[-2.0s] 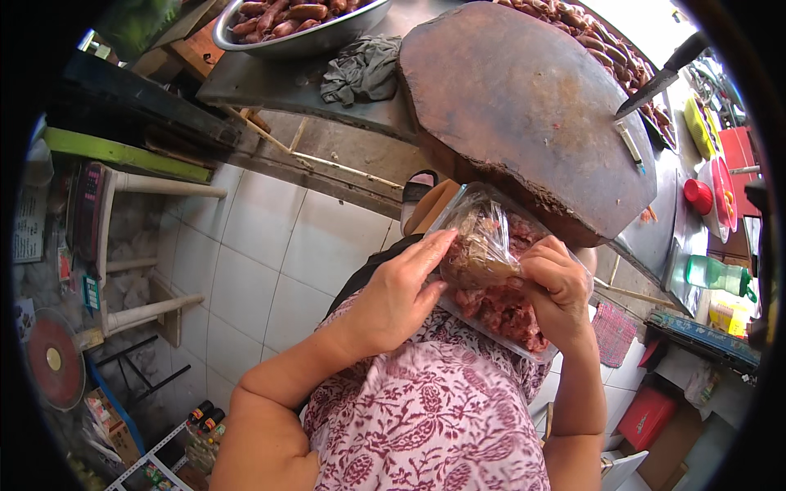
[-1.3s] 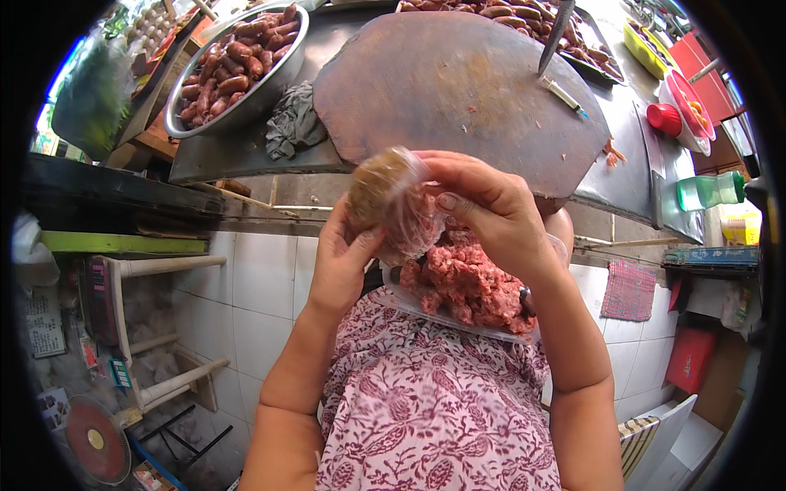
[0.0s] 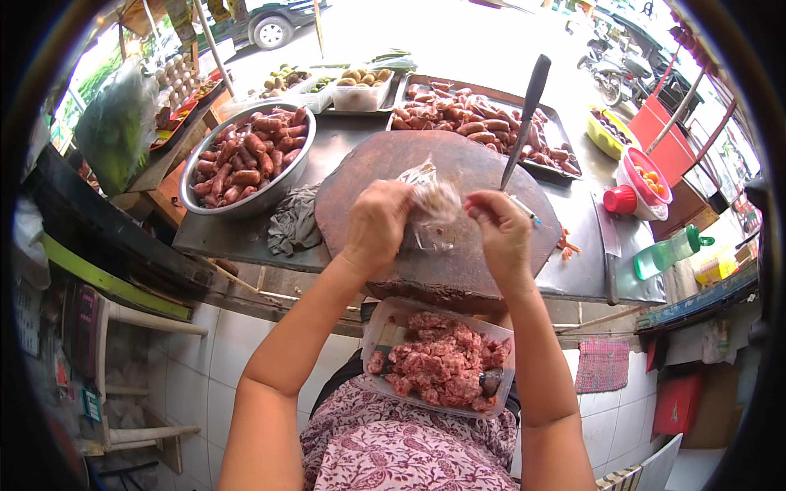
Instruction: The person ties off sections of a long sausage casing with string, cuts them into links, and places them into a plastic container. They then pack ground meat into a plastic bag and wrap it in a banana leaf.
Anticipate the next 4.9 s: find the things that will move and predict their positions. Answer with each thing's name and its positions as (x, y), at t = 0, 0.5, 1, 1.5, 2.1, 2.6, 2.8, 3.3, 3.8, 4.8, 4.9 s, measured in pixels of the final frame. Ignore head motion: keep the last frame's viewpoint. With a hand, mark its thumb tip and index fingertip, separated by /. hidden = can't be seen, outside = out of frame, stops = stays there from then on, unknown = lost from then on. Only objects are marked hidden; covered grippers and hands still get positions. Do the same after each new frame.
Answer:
clear plastic bag of dried casings: (430, 206) (379, 203) (370, 214) (387, 229) (392, 238) (396, 250) (401, 250) (396, 250) (390, 214) (368, 179) (370, 172)
long yellowish sausage casing strip: hidden hidden hidden hidden hidden hidden hidden hidden (478, 183) (583, 262) (581, 262)
left hand: (402, 199)/(408, 190) (372, 204)/(365, 175) (345, 206)/(343, 195) (370, 233)/(377, 199) (379, 233)/(377, 226) (387, 258)/(373, 254) (381, 261)/(381, 232) (399, 263)/(390, 224) (382, 223)/(376, 201) (411, 212)/(409, 199) (398, 200)/(396, 192)
right hand: (466, 211)/(465, 197) (413, 218)/(406, 196) (422, 238)/(417, 226) (479, 257)/(477, 242) (417, 228)/(413, 223) (419, 262)/(424, 260) (431, 253)/(433, 238) (417, 230)/(408, 225) (556, 171)/(553, 160) (724, 365)/(728, 346) (724, 387)/(730, 369)

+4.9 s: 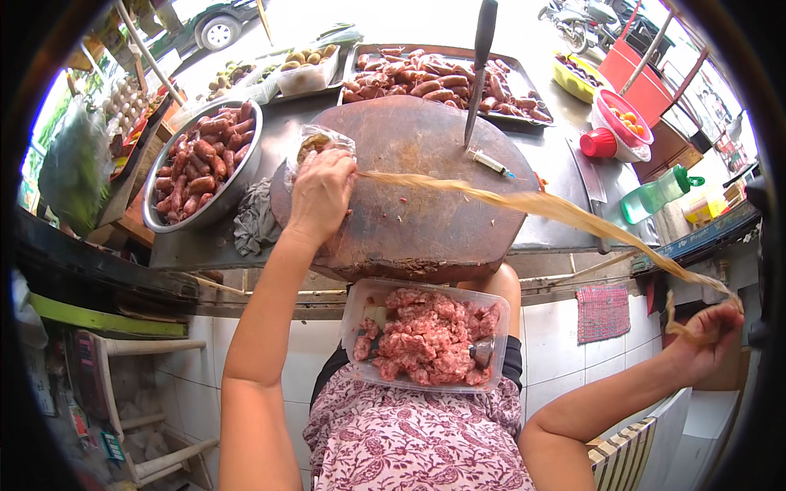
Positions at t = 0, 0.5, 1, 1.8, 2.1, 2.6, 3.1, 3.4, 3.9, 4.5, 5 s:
long yellowish sausage casing strip: (565, 212) (598, 240) (501, 184) (445, 197) (426, 252) (415, 281) (398, 288) (442, 275) (430, 208) stops
left hand: (355, 176)/(351, 168) (478, 291)/(487, 212) (394, 305)/(411, 242) (213, 247)/(222, 237) (179, 263)/(185, 251) (175, 284)/(181, 268) (187, 270)/(191, 256) (323, 271)/(328, 246) (335, 268)/(335, 256) (381, 264)/(383, 269) (383, 269)/(384, 272)
right hand: (732, 338)/(737, 318) (618, 254)/(599, 227) (557, 120)/(535, 79) (647, 205)/(645, 187) (615, 240)/(607, 227) (577, 249)/(567, 240) (557, 240)/(547, 232) (428, 195)/(419, 176) (372, 264)/(367, 256) (397, 260)/(391, 259) (401, 266)/(401, 260)

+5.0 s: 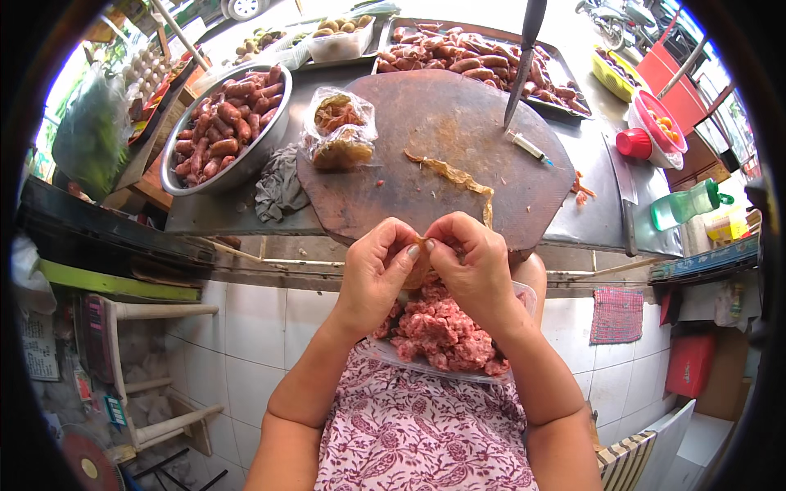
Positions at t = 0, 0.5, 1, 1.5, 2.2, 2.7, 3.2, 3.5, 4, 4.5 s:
long yellowish sausage casing strip: (473, 185) (442, 226) (424, 182) (409, 215) (319, 207) (201, 266) (358, 293) (368, 284) (379, 276) (381, 288)
left hand: (413, 246)/(414, 249) (420, 239)/(421, 245) (490, 121)/(486, 122) (469, 99)/(466, 102) (57, 207)/(60, 194) (104, 235)/(100, 221) (352, 298)/(347, 296) (363, 284)/(358, 282) (385, 284)/(376, 275) (376, 290)/(373, 285)
right hand: (433, 245)/(433, 238) (452, 219)/(446, 216) (537, 133)/(535, 135) (541, 122)/(539, 120) (480, 217)/(469, 203) (257, 221)/(242, 209) (371, 302)/(364, 290) (379, 287)/(374, 284) (384, 270)/(397, 276) (385, 283)/(389, 281)

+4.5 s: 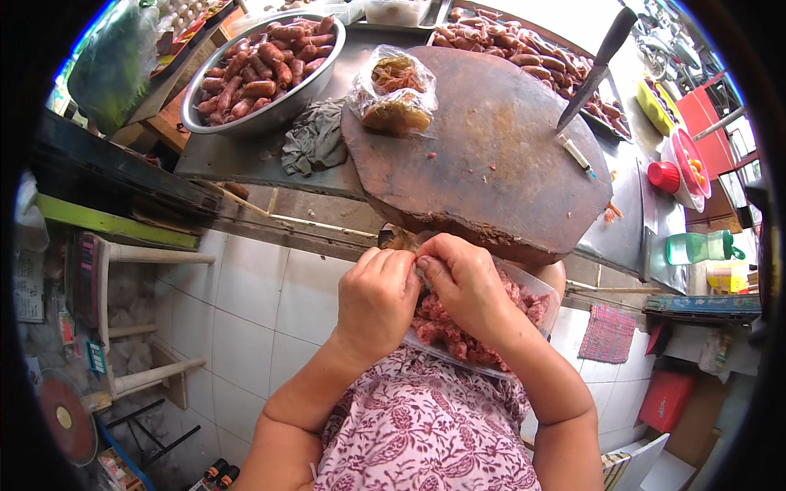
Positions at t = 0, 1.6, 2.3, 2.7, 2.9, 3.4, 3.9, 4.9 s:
clear plastic bag of dried casings: (394, 91) (394, 91) (394, 91) (394, 91) (396, 96) (458, 120) (471, 129) (438, 93)
long yellowish sausage casing strip: (416, 265) (413, 269) (322, 236) (290, 180) (298, 96) (416, 76) (445, 77) (445, 77)
thin orange casing strip: hidden hidden (402, 75) (405, 84) (403, 85) (532, 106) (551, 98) (646, 185)
left hand: (411, 266)/(410, 261) (415, 269)/(415, 275) (271, 268)/(275, 259) (177, 214)/(186, 189) (111, 68)/(146, 22) outside (485, 175)/(495, 93) (533, 263)/(547, 257)
right hand: (423, 260)/(426, 259) (419, 276)/(420, 269) (426, 69)/(416, 69) (465, 78)/(458, 65) (431, 95)/(422, 86) (561, 97)/(550, 91) (581, 86)/(564, 84) (692, 123)/(672, 105)

